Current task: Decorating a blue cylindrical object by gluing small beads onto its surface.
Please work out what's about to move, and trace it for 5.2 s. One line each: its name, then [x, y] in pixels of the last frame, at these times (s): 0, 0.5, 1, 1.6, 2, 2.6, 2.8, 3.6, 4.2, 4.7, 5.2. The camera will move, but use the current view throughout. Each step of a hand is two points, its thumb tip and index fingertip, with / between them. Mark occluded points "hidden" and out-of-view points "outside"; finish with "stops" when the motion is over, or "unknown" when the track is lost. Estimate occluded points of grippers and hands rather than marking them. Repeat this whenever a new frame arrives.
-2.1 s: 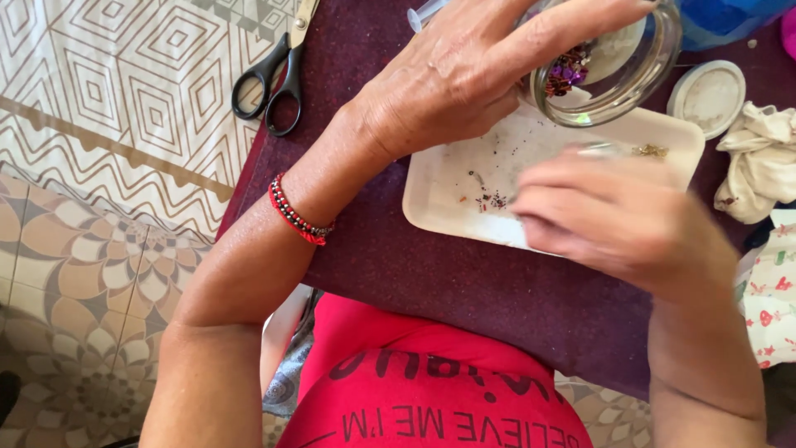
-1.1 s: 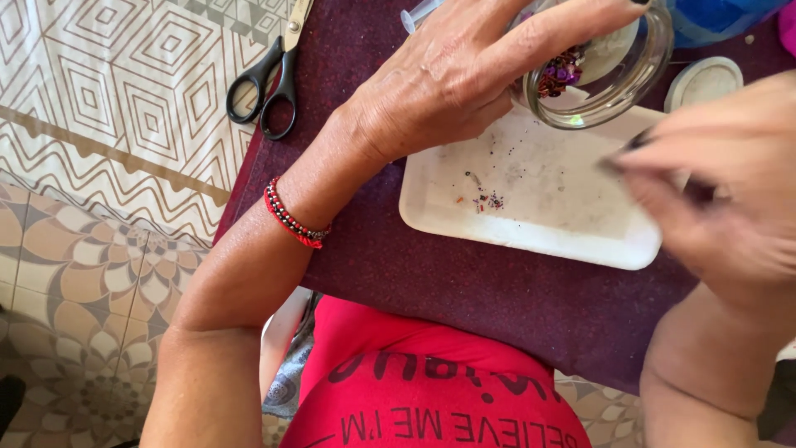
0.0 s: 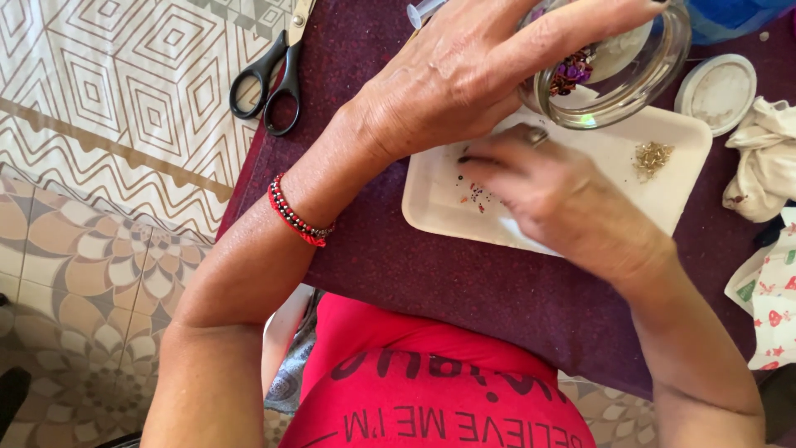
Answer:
left hand: [541, 39]/[627, 13] [540, 44]/[622, 18] [530, 39]/[623, 17] [515, 39]/[619, 17] [493, 44]/[615, 17] [519, 36]/[615, 10] [529, 41]/[623, 17] [528, 37]/[623, 4] [498, 41]/[617, 8] [491, 42]/[615, 10] [492, 47]/[618, 11]
right hand: [515, 184]/[465, 168] [511, 193]/[490, 193] [506, 205]/[484, 181] [501, 217]/[469, 206] [502, 208]/[485, 209] [537, 213]/[533, 202] [626, 112]/[615, 123] [646, 81]/[653, 103] [494, 211]/[485, 204] [528, 181]/[498, 185] [500, 196]/[498, 191]

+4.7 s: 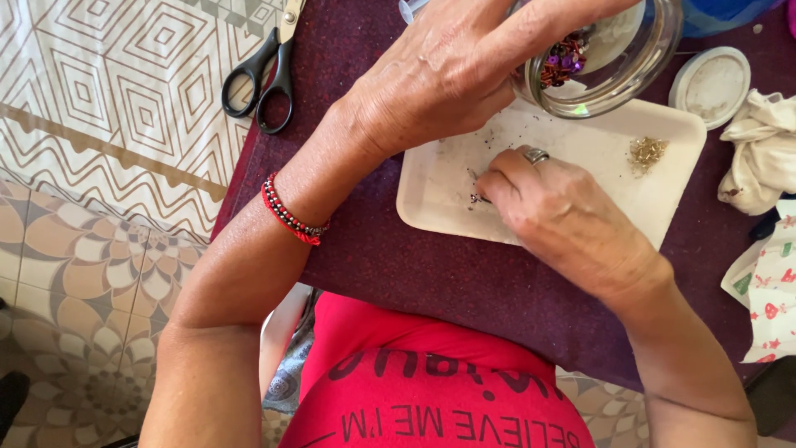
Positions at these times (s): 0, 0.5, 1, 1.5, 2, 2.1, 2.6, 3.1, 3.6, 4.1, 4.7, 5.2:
clear glass jar of beads: [587, 47] [588, 48] [589, 47] [587, 44] [678, 25] [732, 26] outside [698, 30] [693, 111] [690, 80] [746, 73] outside
white jar lid: [710, 87] [710, 87] [710, 87] [710, 87] [710, 87] [710, 87] [749, 69] outside [779, 155] [773, 144] outside outside
left hand: [486, 39]/[610, 5] [487, 43]/[612, 6] [544, 30]/outside [522, 30]/outside [588, 45]/outside [639, 41]/outside [725, 47]/outside [616, 105]/outside [601, 159]/outside [626, 129]/outside [711, 135]/outside outside
right hand: [524, 178]/[495, 182] [497, 193]/[495, 188] [647, 46]/[706, 63] [683, 46]/[726, 54] [747, 78]/outside [701, 62]/outside [693, 60]/[786, 71] [770, 184]/outside [726, 248]/[778, 110] [698, 206]/outside [723, 206]/outside outside

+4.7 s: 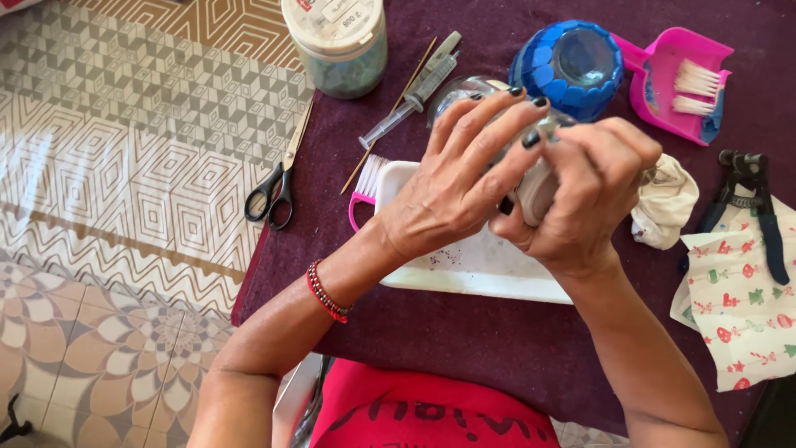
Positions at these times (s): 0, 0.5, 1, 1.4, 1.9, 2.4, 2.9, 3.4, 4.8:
clear glass jar of beads: [504, 162] outside outside outside [428, 26] stops
white jar lid: [537, 189] outside hidden hidden hidden hidden hidden hidden hidden
white foam tray: [483, 239] [483, 239] [483, 239] [483, 239] [483, 239] [490, 234] [494, 230] [512, 200] [532, 210]
blue mosaic glass vessel: [568, 73] [568, 73] [568, 73] [568, 73] [568, 73] [574, 76] [592, 74] [663, 69] [625, 103]
left hand: [513, 194]/[536, 144] [480, 31]/outside [463, 3]/outside [466, 6]/outside [498, 330]/[546, 241] [473, 284]/[506, 272] [481, 278]/[501, 266] [493, 246]/[495, 232] [542, 92]/[553, 83]
right hand: [506, 229]/[555, 138] [551, 138]/[607, 83] [605, 128]/[585, 94] [648, 89]/[636, 79] [529, 132]/[657, 28] [520, 122]/[648, 21] [542, 113]/[646, 34] [600, 107]/[756, 30] [559, 156]/[712, 45]

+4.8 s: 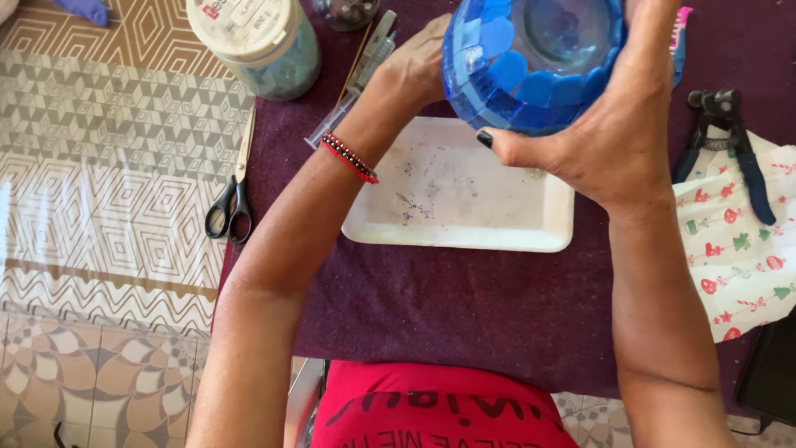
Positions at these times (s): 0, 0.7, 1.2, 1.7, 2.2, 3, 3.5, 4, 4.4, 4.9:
white foam tray: [459, 185] [450, 172] [464, 87] [487, 93] [487, 93] [487, 93] [491, 63] [467, 95] [469, 86] [482, 95]
blue mosaic glass vessel: [535, 56] [590, 47] [565, 107] [471, 215] [459, 217] stops
metal tweezers: hidden [410, 225] [422, 151] hidden hidden hidden [376, 178] stops
left hand: [486, 53]/[497, 42] [451, 228]/[446, 230] [461, 152]/[453, 153] [408, 127]/[413, 95] [414, 142]/[408, 111] [405, 155]/[407, 144] [346, 123]/[352, 57] [315, 137]/[314, 105] [362, 123]/[367, 80] [417, 146]/[392, 94]
right hand: [480, 124]/outside [531, 125]/[659, 22] [519, 199]/[691, 28] [455, 273]/[506, 164] [450, 268]/[511, 169] [510, 254]/[526, 113] [518, 145]/[519, 125] [495, 154]/[490, 152] [545, 156]/[527, 134] [631, 150]/[629, 107]

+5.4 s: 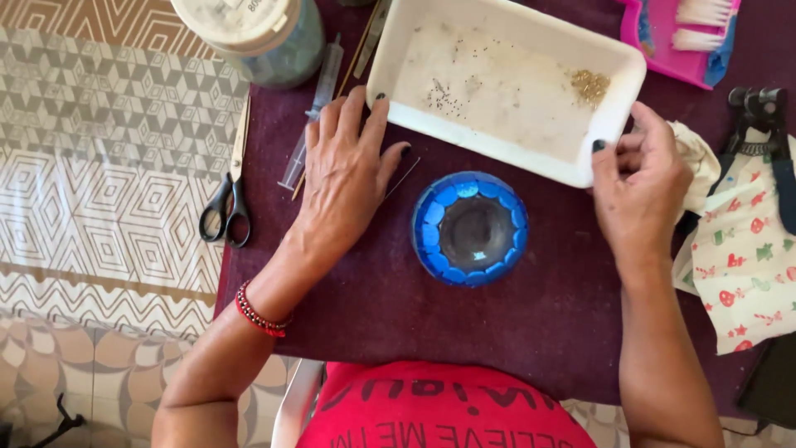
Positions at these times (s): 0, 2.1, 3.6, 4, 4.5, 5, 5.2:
white foam tray: [505, 81] [474, 75] [464, 26] [472, 13] [456, 50] stops
left hand: [402, 144]/[383, 99] [403, 38]/outside [399, 98]/[413, 90] [395, 79]/[414, 69] [357, 158]/[371, 151] [354, 164]/[366, 157] [380, 156]/[393, 147]
right hand: [608, 146]/[630, 105] [531, 136]/[538, 96] [558, 111]/[541, 89] [531, 41]/[542, 42] [542, 21]/outside unknown

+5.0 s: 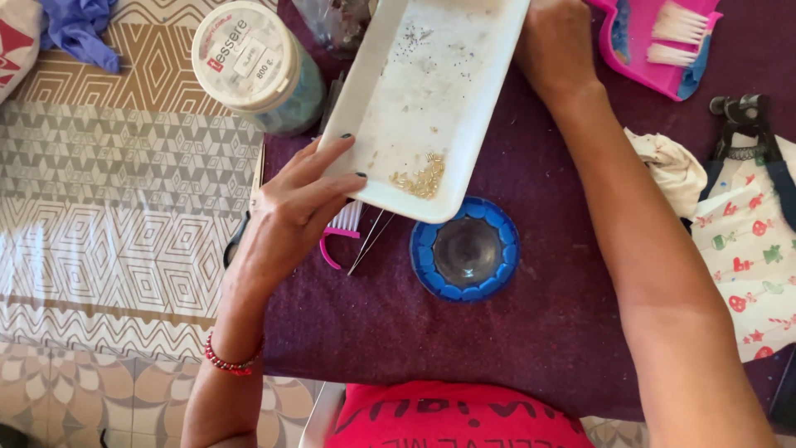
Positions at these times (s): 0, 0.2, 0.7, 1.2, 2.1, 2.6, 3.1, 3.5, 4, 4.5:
white foam tray: [425, 93] [428, 87] [478, 69] [468, 82] stops
clear plastic syringe: [331, 106] [331, 106] [331, 106] [331, 106] [331, 106] [304, 118] [335, 119] [414, 169] stops
left hand: [349, 193]/[359, 186] [375, 184]/[386, 175] [445, 172]/[442, 163] [345, 160]/[368, 132] [364, 169]/[356, 154] [305, 142]/[302, 145] [326, 146]/[325, 128] [382, 173]/[400, 158] [387, 183]/[407, 161] [388, 182]/[407, 161]

